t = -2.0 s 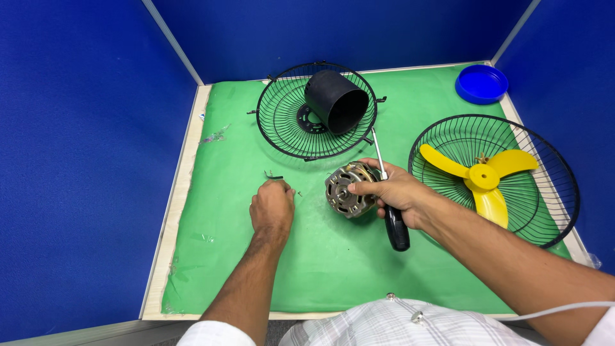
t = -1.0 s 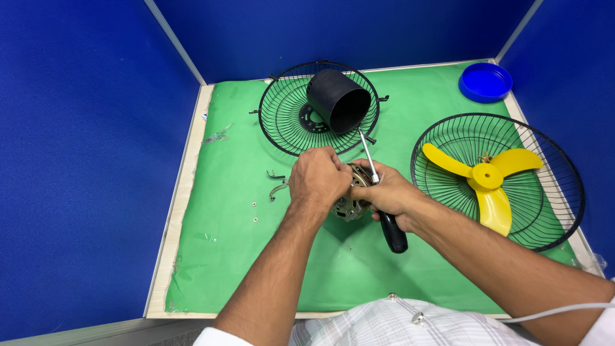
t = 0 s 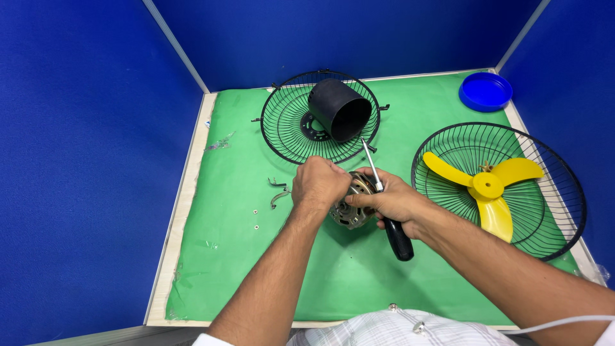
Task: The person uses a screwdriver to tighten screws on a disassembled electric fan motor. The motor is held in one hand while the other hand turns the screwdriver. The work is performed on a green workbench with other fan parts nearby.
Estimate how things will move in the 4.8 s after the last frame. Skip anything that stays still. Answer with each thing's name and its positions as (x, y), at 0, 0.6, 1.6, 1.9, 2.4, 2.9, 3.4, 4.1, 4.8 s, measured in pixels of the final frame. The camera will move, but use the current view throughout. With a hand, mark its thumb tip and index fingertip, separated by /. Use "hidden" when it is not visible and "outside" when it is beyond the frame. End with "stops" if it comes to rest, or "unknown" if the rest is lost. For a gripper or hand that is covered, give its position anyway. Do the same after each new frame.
metal fan motor: (353, 201) (353, 201) (356, 202) (361, 204) (364, 205) (364, 206) (362, 204) (360, 200) (360, 183)
black-handled screwdriver: (383, 202) (384, 202) (385, 203) (385, 203) (385, 202) (384, 203) (384, 203) (383, 207) (379, 186)
left hand: (342, 180)/(341, 177) (344, 180)/(336, 180) (348, 182)/(344, 179) (361, 180)/(355, 176) (364, 183)/(359, 180) (366, 181)/(360, 177) (360, 186)/(350, 175) (358, 195)/(347, 179) (348, 187)/(332, 175)
right hand: (347, 202)/(351, 179) (347, 205)/(351, 178) (350, 207)/(353, 177) (354, 207)/(351, 177) (356, 208)/(351, 178) (358, 211)/(351, 179) (356, 212)/(351, 179) (348, 205)/(353, 181) (353, 202)/(364, 162)

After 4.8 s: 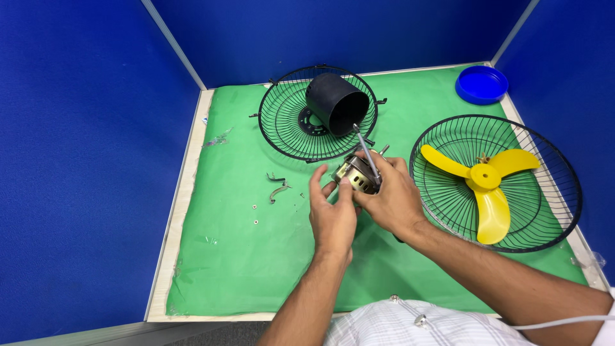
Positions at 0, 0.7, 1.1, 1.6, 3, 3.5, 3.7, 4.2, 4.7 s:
metal fan motor: (358, 175) (366, 160) (363, 155) (351, 155) (363, 181) (368, 177) (365, 177) (368, 182) (368, 182)
black-handled screwdriver: (377, 177) (386, 176) (385, 176) (408, 148) (449, 125) (456, 120) (454, 132) (456, 120) (461, 128)
left hand: (346, 179)/(331, 168) (346, 155)/(353, 151) (343, 155)/(345, 142) (320, 158)/(334, 144) (339, 173)/(343, 157) (346, 167)/(352, 154) (345, 167)/(349, 155) (350, 172)/(351, 157) (350, 172)/(351, 158)
right hand: (351, 194)/(362, 153) (356, 189)/(370, 139) (354, 189)/(367, 138) (378, 164)/(392, 118) (428, 146)/(422, 130) (433, 139)/(431, 130) (432, 159)/(433, 132) (442, 141)/(419, 131) (427, 155)/(426, 142)

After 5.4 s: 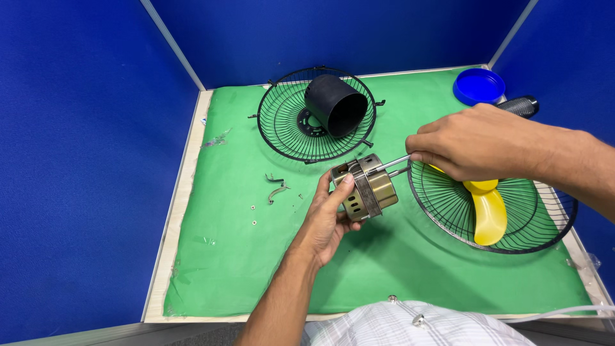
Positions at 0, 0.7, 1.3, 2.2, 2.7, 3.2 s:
right hand: (419, 165)/(413, 151) (421, 166)/(418, 155) (411, 168)/(410, 153) (410, 171)/(408, 157) (407, 174)/(406, 159) (409, 168)/(395, 159)

